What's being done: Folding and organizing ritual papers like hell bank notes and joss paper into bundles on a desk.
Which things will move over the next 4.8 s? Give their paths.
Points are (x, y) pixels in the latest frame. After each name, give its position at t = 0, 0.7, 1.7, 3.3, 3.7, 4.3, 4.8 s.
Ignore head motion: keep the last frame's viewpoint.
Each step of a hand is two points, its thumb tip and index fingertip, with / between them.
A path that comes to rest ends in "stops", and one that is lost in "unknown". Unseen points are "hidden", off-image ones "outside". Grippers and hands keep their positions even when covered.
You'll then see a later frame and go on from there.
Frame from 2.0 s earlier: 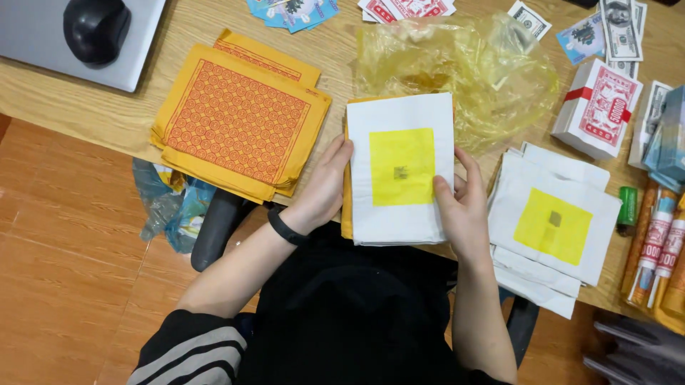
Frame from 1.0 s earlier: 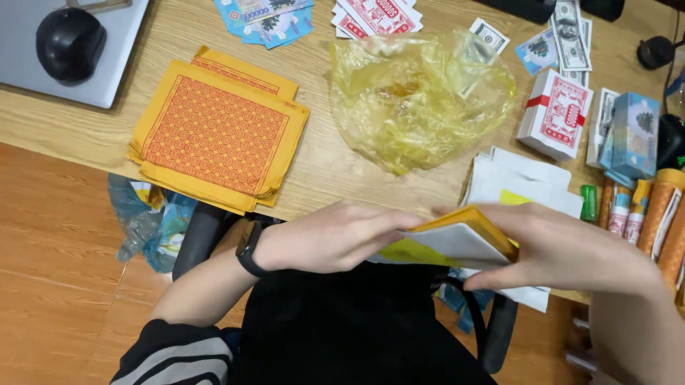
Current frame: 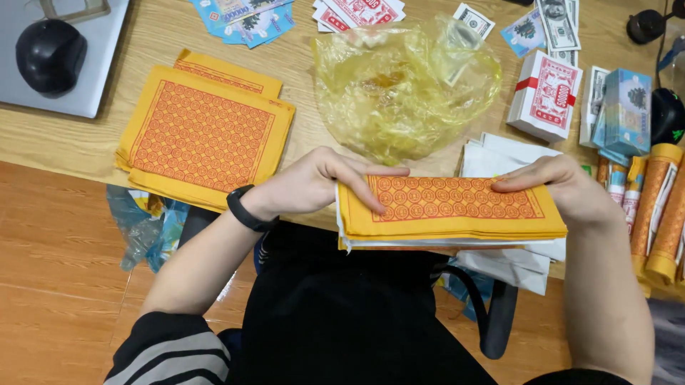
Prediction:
orange and white joss paper stack: (449, 211) (437, 204) (393, 162) (366, 117) (362, 105) (353, 145) (355, 136)
imitation hundred-dollar bill: (462, 37) (462, 37) (448, 15) (485, 28) (369, 105) (352, 160) (355, 151)
blue imitation banknote: (246, 7) (246, 7) (246, 7) (246, 7) (246, 7) outside (241, 14)
left hand: (353, 195)/(385, 202) (431, 188)/(438, 175) (385, 155)/(391, 152) (363, 111)/(367, 108) (334, 73)/(355, 74) (332, 143)/(342, 122) (335, 136)/(344, 114)
right hand: (520, 197)/(502, 183) (527, 146)/(486, 98) (429, 1)/(423, 3) (464, 4)/outside (371, 64)/(380, 89) outside (256, 12)/outside

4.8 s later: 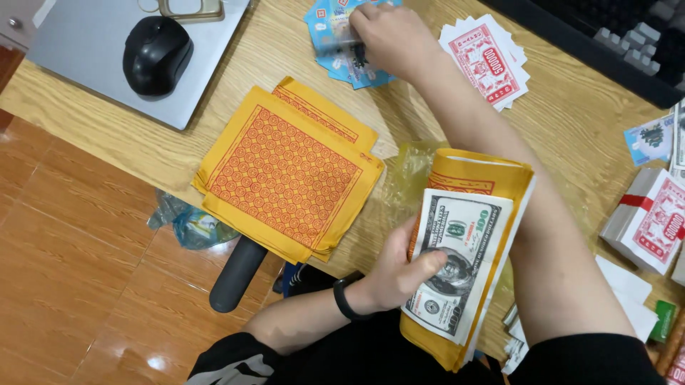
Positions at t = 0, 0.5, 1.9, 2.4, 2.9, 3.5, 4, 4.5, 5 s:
orange and white joss paper stack: (468, 258) (351, 147) (407, 191) (433, 244) (479, 251) (487, 259) (513, 281) (469, 244) (469, 244)
imitation hundred-dollar bill: (457, 265) (346, 160) (405, 195) (428, 250) (479, 253) (489, 266) (508, 297) (468, 248) (468, 246)
blue imitation banknote: (348, 37) (385, 114) hidden hidden hidden hidden hidden hidden hidden
red and white hell bank note: (485, 64) (485, 64) (554, 95) (489, 205) (532, 260) (522, 266) (513, 306) (476, 250) (478, 248)
left hand: (445, 251)/(458, 223) (348, 165)/(340, 151) (398, 194)/(395, 163) (425, 246)/(421, 205) (455, 236)/(458, 196) (484, 254)/(473, 221) (508, 306)/(505, 262) (466, 244)/(461, 208) (463, 234)/(468, 207)
right hand: (370, 47)/(362, 29) (397, 116)/(408, 131) (558, 99)/(564, 68) (512, 203)/(488, 170) (526, 292)/(502, 268) (520, 319)/(510, 287) (517, 294)/(540, 275) (551, 237)/(539, 230) (493, 231)/(491, 220)

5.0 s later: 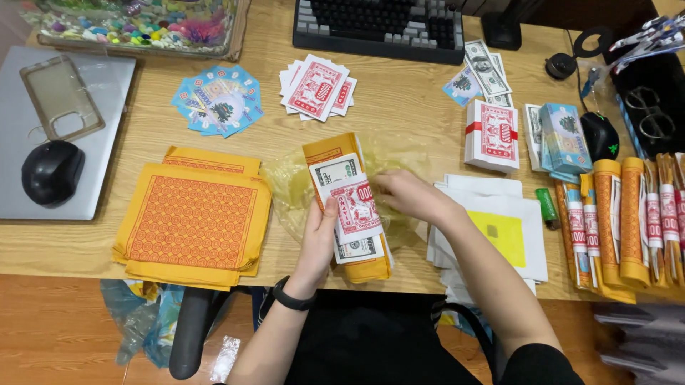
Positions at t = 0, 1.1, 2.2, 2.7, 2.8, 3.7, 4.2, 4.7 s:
orange and white joss paper stack: (348, 207) (374, 259) (370, 208) (375, 220) (411, 236) (436, 173) (395, 177) (393, 214)
imitation hundred-dollar bill: (348, 210) (369, 276) (362, 206) (386, 196) (391, 195) (430, 180) (396, 187) (391, 226)
red and white hell bank note: (356, 207) (386, 285) hidden (390, 203) (394, 201) (426, 187) (404, 196) (402, 234)
thin yellow rubber band: hidden hidden (419, 247) (418, 225) (417, 221) (416, 188) (398, 197) (398, 232)
left hand: (334, 200)/(337, 183) (362, 252)/(372, 244) (407, 241)/(392, 238) (331, 273)/(363, 226) (311, 248)/(339, 199) (383, 208)/(384, 161) (377, 220)/(365, 180) (382, 212)/(384, 196)
right hand: (379, 197)/(375, 190) (410, 245)/(412, 251) (403, 223)/(403, 230) (392, 228)/(403, 224) (409, 235)/(425, 224) (439, 185)/(437, 207) (405, 243)/(411, 216) (434, 273)/(403, 229)

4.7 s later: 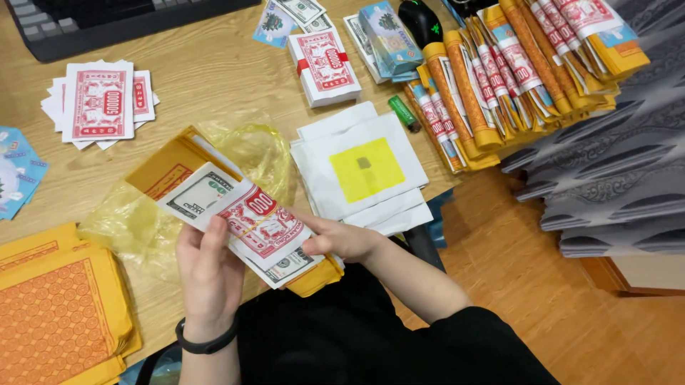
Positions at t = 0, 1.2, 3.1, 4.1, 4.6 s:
orange and white joss paper stack: (238, 212) (661, 110) hidden hidden hidden
imitation hundred-dollar bill: (242, 225) (661, 110) hidden hidden hidden
red and white hell bank note: (258, 226) (656, 93) hidden hidden hidden
thin yellow rubber band: (253, 227) (620, 86) hidden hidden hidden
left hand: (216, 221)/(217, 198) (334, 228)/(334, 202) (222, 285)/(219, 254) (23, 256)/(13, 275) (11, 256)/(16, 281)
right hand: (305, 248)/(269, 213) (645, 148)/(664, 131) (402, 115)/(392, 98) (370, 149)/(355, 132) (369, 155)/(353, 137)

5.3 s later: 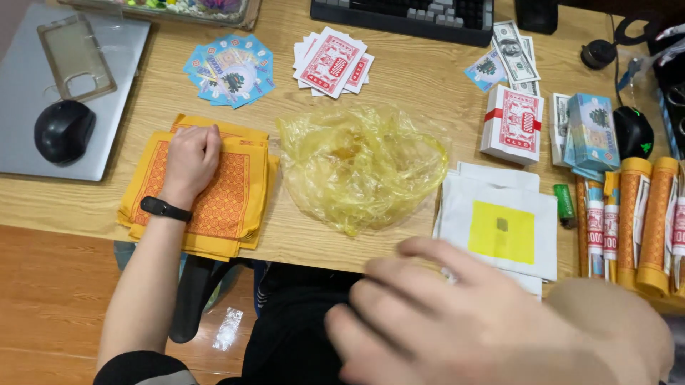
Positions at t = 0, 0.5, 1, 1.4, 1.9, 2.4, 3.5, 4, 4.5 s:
orange patterned joss paper sheets: (201, 188) (183, 186) (209, 194) (379, 150) (371, 203) (372, 207) (380, 207) (383, 205) (432, 231)
white joss paper sheets with yellow square: (502, 227) (502, 227) (502, 227) (502, 227) (502, 227) (503, 225) (386, 204) (388, 207) (418, 252)
left hand: (215, 128)/(205, 153) (180, 113)/(174, 146) (182, 100)/(183, 145) (335, 150)/(339, 142) (359, 194)/(350, 183) (350, 202)/(354, 186) (339, 170)/(355, 173) (362, 180)/(371, 178) (401, 238)/(417, 225)
right hand: (357, 332)/(347, 299) (404, 370)/(347, 353) (332, 275)/(309, 234) (404, 186)/(405, 188) (450, 225)/(442, 196) (496, 199)/(498, 184) (431, 187)/(434, 182) (428, 191)/(430, 189) (460, 241)/(450, 194)

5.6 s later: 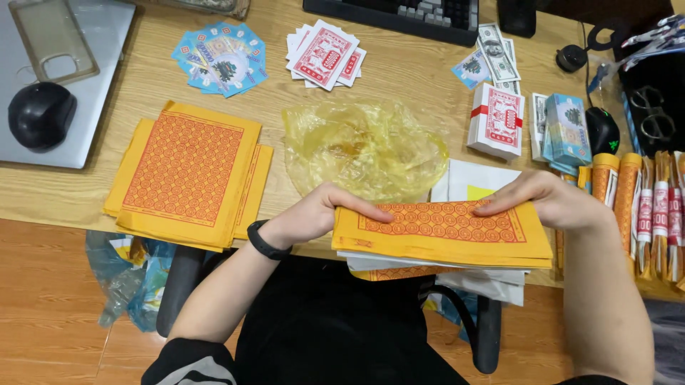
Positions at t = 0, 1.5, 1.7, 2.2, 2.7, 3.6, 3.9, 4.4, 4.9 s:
orange patterned joss paper sheets: (442, 231) (402, 232) (401, 228) (389, 219) (360, 210) (366, 204) (355, 203) (365, 183) (321, 160)
white joss paper sheets with yellow square: (428, 262) (415, 242) (413, 241) (407, 232) (391, 211) (397, 190) (385, 187) (396, 167) (340, 140)
left hand: (366, 222)/(388, 217) (414, 226)/(409, 214) (415, 221)/(408, 216) (401, 204)/(395, 212) (363, 148)/(363, 149) (376, 176)/(358, 155) (354, 147)/(350, 147) (377, 186)/(374, 178) (323, 149)/(322, 153)
right hand: (507, 215)/(482, 209) (404, 198)/(405, 182) (405, 189)/(405, 181) (389, 210)/(393, 189) (366, 232)/(382, 190) (377, 222)/(385, 200) (364, 237)/(374, 210) (366, 216)/(373, 201) (421, 132)/(412, 133)

